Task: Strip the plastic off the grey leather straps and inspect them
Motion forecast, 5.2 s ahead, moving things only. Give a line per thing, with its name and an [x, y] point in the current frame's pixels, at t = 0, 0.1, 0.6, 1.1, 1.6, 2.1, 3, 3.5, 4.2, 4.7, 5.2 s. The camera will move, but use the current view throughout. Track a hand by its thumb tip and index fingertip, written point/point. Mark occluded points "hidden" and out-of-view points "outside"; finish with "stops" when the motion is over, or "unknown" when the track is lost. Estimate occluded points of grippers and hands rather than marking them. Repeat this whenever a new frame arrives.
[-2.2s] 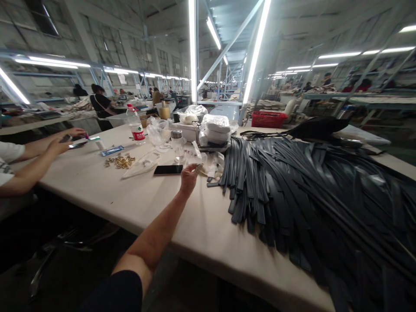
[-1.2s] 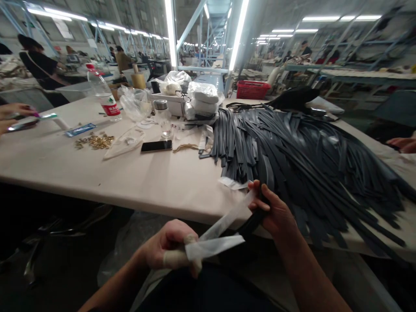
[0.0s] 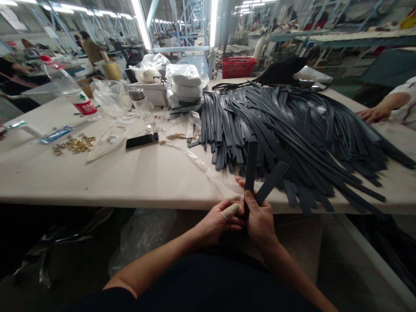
dark grey leather strap: [249, 195] [250, 198] [252, 207] [227, 199] [220, 187] [247, 198] [243, 222] [229, 213] [227, 215] [223, 223] [224, 227]
clear plastic sleeve: [211, 175] [208, 173] [198, 170] [190, 164] [199, 170] [200, 169] [207, 170] [195, 164] [189, 168] [190, 174] [196, 178]
left hand: [240, 204]/[243, 201] [238, 201]/[239, 198] [226, 192]/[223, 195] [216, 197]/[216, 192] [222, 219]/[224, 219] [208, 195]/[208, 205] [223, 195]/[223, 199] [226, 202]/[228, 205] [228, 213]/[230, 212] [217, 212]/[222, 210] [223, 214]/[225, 216]
right hand: [244, 190]/[238, 183] [245, 194]/[239, 185] [248, 204]/[240, 197] [225, 203]/[217, 204] [214, 187]/[211, 190] [244, 192]/[234, 195] [244, 224]/[242, 235] [240, 224]/[239, 237] [239, 233]/[240, 246] unknown

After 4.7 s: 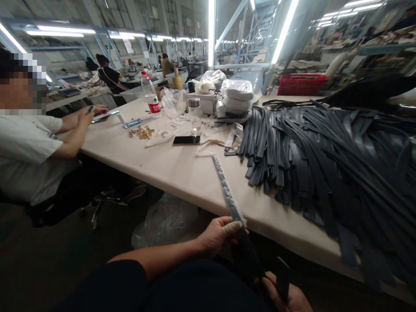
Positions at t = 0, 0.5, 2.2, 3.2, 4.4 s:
clear plastic sleeve: [222, 180] [228, 185] [227, 195] [236, 193] [231, 201]
left hand: [242, 227]/[246, 227] [248, 231]/[249, 235] [242, 220]/[243, 222] [220, 148]/[215, 154] [234, 204]/[237, 213]

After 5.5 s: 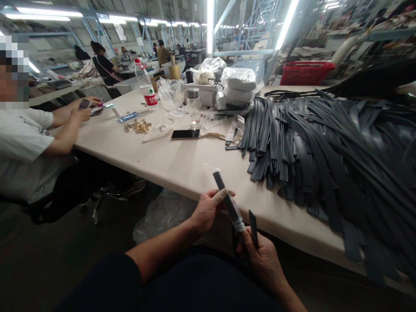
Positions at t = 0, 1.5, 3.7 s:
clear plastic sleeve: [231, 206] [239, 218] hidden
left hand: [232, 196]/[236, 201] [239, 198]/[242, 202] outside

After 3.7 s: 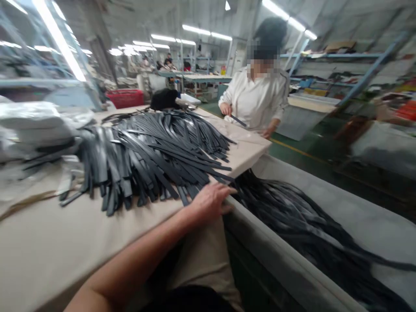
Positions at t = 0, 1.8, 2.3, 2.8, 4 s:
dark grey leather strap: hidden hidden hidden [172, 251] [88, 233]
clear plastic sleeve: hidden hidden hidden [34, 226] [46, 237]

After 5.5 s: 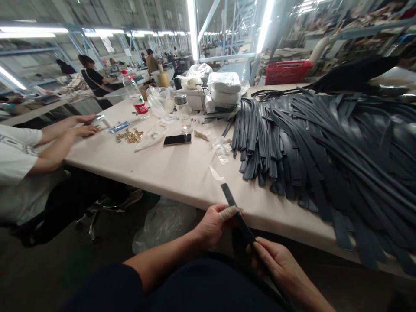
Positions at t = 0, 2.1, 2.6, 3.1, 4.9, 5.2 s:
dark grey leather strap: [246, 231] [226, 220] [230, 228] [238, 225] [238, 218] [235, 221]
clear plastic sleeve: [219, 176] [191, 163] [209, 193] [215, 188] [238, 217] [233, 218]
left hand: [238, 206]/[239, 210] [212, 185]/[216, 182] [228, 208]/[231, 213] [237, 217]/[237, 219] [240, 215]/[238, 212] [227, 201]/[230, 203]

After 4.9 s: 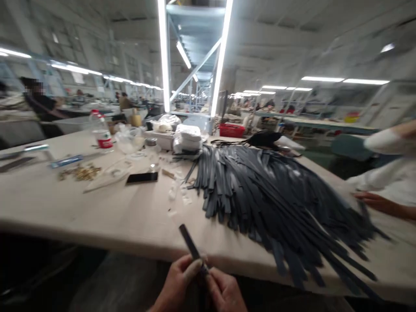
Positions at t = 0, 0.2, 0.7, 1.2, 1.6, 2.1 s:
dark grey leather strap: [200, 264] [197, 269] [194, 262] [196, 257] stops
clear plastic sleeve: [200, 263] [196, 266] [194, 262] [195, 255] stops
left hand: [202, 259]/[201, 257] [189, 245]/[194, 248] [190, 245]/[196, 252] [188, 242]/[193, 247] [188, 240]/[194, 243] [188, 239]/[193, 243]

